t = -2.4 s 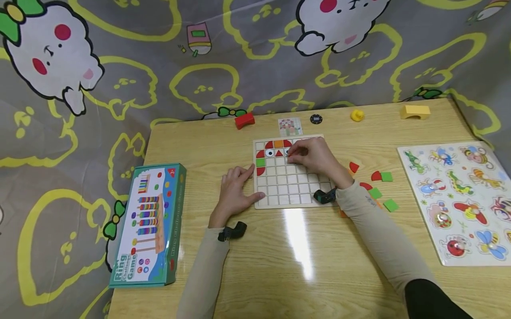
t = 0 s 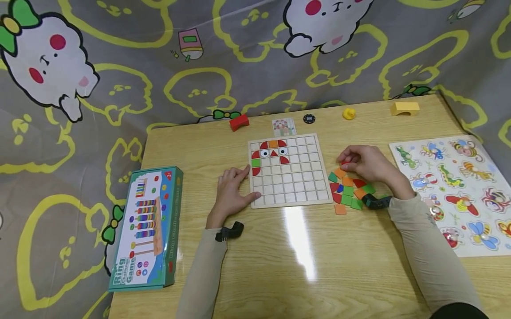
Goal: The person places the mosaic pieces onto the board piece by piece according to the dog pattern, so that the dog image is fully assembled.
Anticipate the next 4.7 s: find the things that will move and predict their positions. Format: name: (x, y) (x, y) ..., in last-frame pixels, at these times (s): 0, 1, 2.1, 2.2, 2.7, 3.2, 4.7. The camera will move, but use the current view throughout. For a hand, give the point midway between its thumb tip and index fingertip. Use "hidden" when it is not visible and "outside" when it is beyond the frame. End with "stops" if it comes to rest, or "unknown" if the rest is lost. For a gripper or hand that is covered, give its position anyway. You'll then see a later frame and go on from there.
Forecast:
red quarter-circle tile: (343, 164) (294, 160) (285, 167) stops
red quarter-circle tile: (369, 172) (369, 172) (369, 172) (369, 172) (369, 172) (367, 171) (265, 160)
right hand: (348, 164) (302, 161) (293, 167) (294, 165) (365, 161) (370, 172) (272, 159)

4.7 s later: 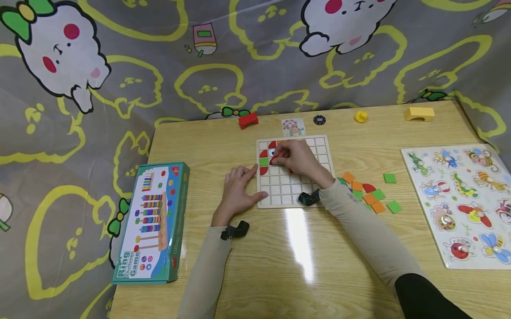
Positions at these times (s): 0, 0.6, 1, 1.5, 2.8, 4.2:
red quarter-circle tile: (368, 188) (368, 188) (368, 188) (368, 188) (368, 192) (283, 167)
right hand: (282, 159) (282, 160) (313, 155) (371, 178) (371, 195) (291, 171)

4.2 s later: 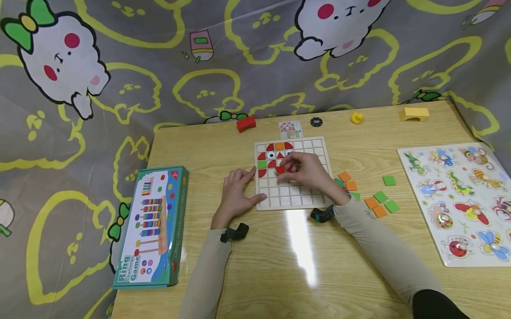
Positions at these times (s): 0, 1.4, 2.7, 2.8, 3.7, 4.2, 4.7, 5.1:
orange square tile: (344, 176) hidden (324, 159) (311, 159) (282, 171) stops
right hand: (288, 172) (311, 165) (329, 157) (318, 158) (292, 171) (321, 163) (345, 183) (350, 181)

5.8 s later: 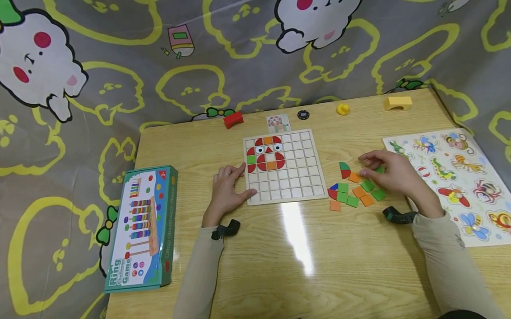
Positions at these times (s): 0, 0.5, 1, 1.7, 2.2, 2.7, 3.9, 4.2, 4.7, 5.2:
green square tile: (367, 185) (368, 186) (362, 178) (279, 173) (273, 175) stops
green square tile: (343, 188) (343, 188) (343, 188) (343, 188) (343, 188) (343, 188) (343, 187) (340, 167) (287, 175) (274, 184)
right hand: (365, 166) (373, 186) (369, 174) (288, 173) (281, 176) (284, 174) (349, 187) (341, 170) (297, 176) (282, 184)

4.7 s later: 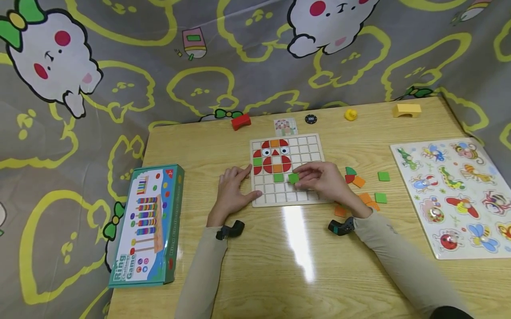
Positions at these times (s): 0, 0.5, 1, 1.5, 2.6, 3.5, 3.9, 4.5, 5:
green square tile: (293, 178) (280, 186) stops
green square tile: hidden hidden hidden hidden (349, 200) (285, 194) (281, 196) stops
right hand: (303, 179) (288, 186) (289, 186) (294, 185) (359, 202) (292, 197) (288, 198) (299, 191) (368, 185)

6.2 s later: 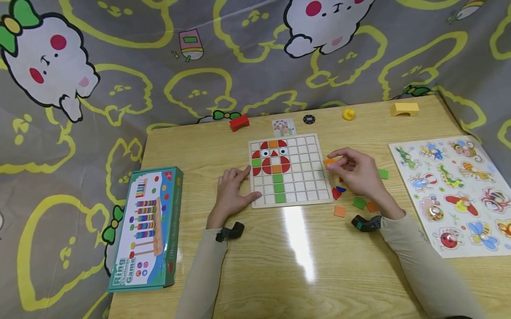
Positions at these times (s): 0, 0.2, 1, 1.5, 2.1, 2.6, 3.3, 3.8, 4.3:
orange square tile: (330, 163) (303, 170) (287, 178) stops
orange square tile: (362, 192) (362, 192) (362, 192) (362, 192) (357, 193) (327, 178) (289, 186) stops
right hand: (335, 163) (311, 170) (296, 178) (356, 180) (366, 194) (333, 178) (296, 187) (312, 185) (374, 204)

